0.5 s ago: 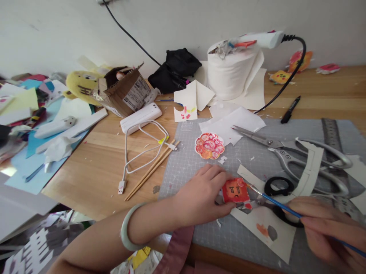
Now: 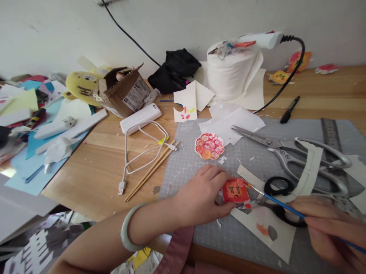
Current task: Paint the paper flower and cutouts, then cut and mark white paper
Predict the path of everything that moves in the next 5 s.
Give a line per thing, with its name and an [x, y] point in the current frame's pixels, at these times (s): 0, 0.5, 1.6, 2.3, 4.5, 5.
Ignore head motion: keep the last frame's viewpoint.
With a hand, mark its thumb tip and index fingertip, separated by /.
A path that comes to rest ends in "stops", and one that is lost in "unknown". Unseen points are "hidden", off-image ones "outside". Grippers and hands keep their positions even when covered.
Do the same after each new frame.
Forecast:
red-orange paper cutout with a face: [235, 190] [239, 190] [236, 166] [232, 163] [322, 62] [322, 62]
blue paintbrush: [295, 212] hidden [277, 144] hidden [227, 140] [227, 140]
left hand: [235, 206]/[236, 182] [233, 205]/[238, 177] [234, 195]/[221, 155] [235, 196]/[219, 155] unknown

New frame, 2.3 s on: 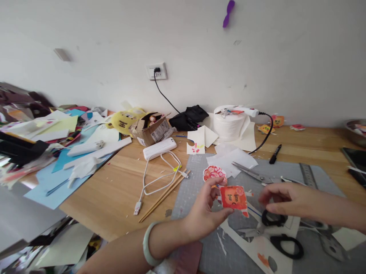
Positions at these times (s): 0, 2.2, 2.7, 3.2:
red-orange paper cutout with a face: [233, 198] [289, 123] stops
right hand: [260, 207]/[257, 205] [294, 121]/[296, 119] [296, 120]/[298, 119] [326, 102]/[331, 103]

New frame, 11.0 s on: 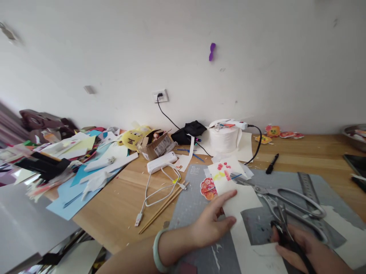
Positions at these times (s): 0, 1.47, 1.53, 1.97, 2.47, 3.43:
white paper sheet with red and yellow paint marks: [243, 213] [241, 212] [241, 212] [240, 212] [241, 212] [253, 242]
left hand: [238, 222]/[235, 192] [244, 232]/[230, 188] [242, 232]/[230, 188] [241, 231]/[231, 188] [238, 229]/[235, 193] outside/[245, 225]

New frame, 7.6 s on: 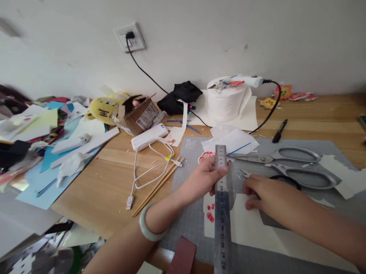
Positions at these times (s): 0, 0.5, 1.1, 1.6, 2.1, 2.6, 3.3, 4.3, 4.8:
black-handled scissors: [274, 181] [274, 181] [274, 181] [274, 181] [260, 194] [269, 194] [287, 170] stops
large silver scissors: [273, 160] [273, 160] [280, 158] [276, 159] [267, 145] stops
steel ruler: [222, 209] [226, 206] [236, 214] [232, 209] [208, 210] [218, 216] [219, 211] [215, 207] [218, 208]
white paper sheet with red and yellow paint marks: [260, 228] [255, 218] [264, 220] [264, 220] [251, 207] [254, 209] [263, 201] [268, 204] [266, 206]
left hand: [232, 167]/[230, 168] [237, 173]/[231, 165] [243, 190]/[233, 166] [242, 180]/[230, 160] [228, 183]/[226, 150] [235, 193]/[232, 165] [240, 184]/[232, 162] [227, 169]/[220, 153] [233, 171]/[222, 155]
right hand: [254, 200]/[251, 198] [246, 183]/[245, 189] [242, 158]/[243, 158] [226, 144]/[227, 147] [247, 201]/[245, 184] [265, 182]/[265, 187] [259, 196]/[262, 184] [254, 187]/[252, 174] [251, 196]/[252, 170]

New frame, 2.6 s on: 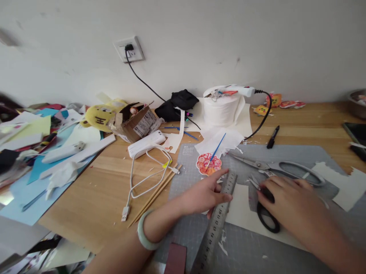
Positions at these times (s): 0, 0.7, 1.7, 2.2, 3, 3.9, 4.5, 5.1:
black-handled scissors: [265, 199] [280, 175] stops
steel ruler: [216, 225] [218, 219] [213, 215] [216, 216] [225, 216] [224, 219] [206, 211] [218, 216]
white paper sheet with red and yellow paint marks: [252, 215] [260, 207] [265, 210] stops
left hand: [232, 200]/[229, 171] [237, 190]/[228, 168] [224, 176]/[217, 160] [230, 177]/[219, 161] [229, 177]/[218, 161] [231, 179]/[218, 162] [215, 163]/[212, 156] [220, 174]/[211, 161]
right hand: [262, 188]/[261, 193] [256, 202]/[258, 190] [251, 193]/[249, 180] [248, 203]/[248, 175] [240, 176]/[239, 159] [274, 199]/[265, 176] [273, 199]/[264, 177] [270, 202]/[262, 179]

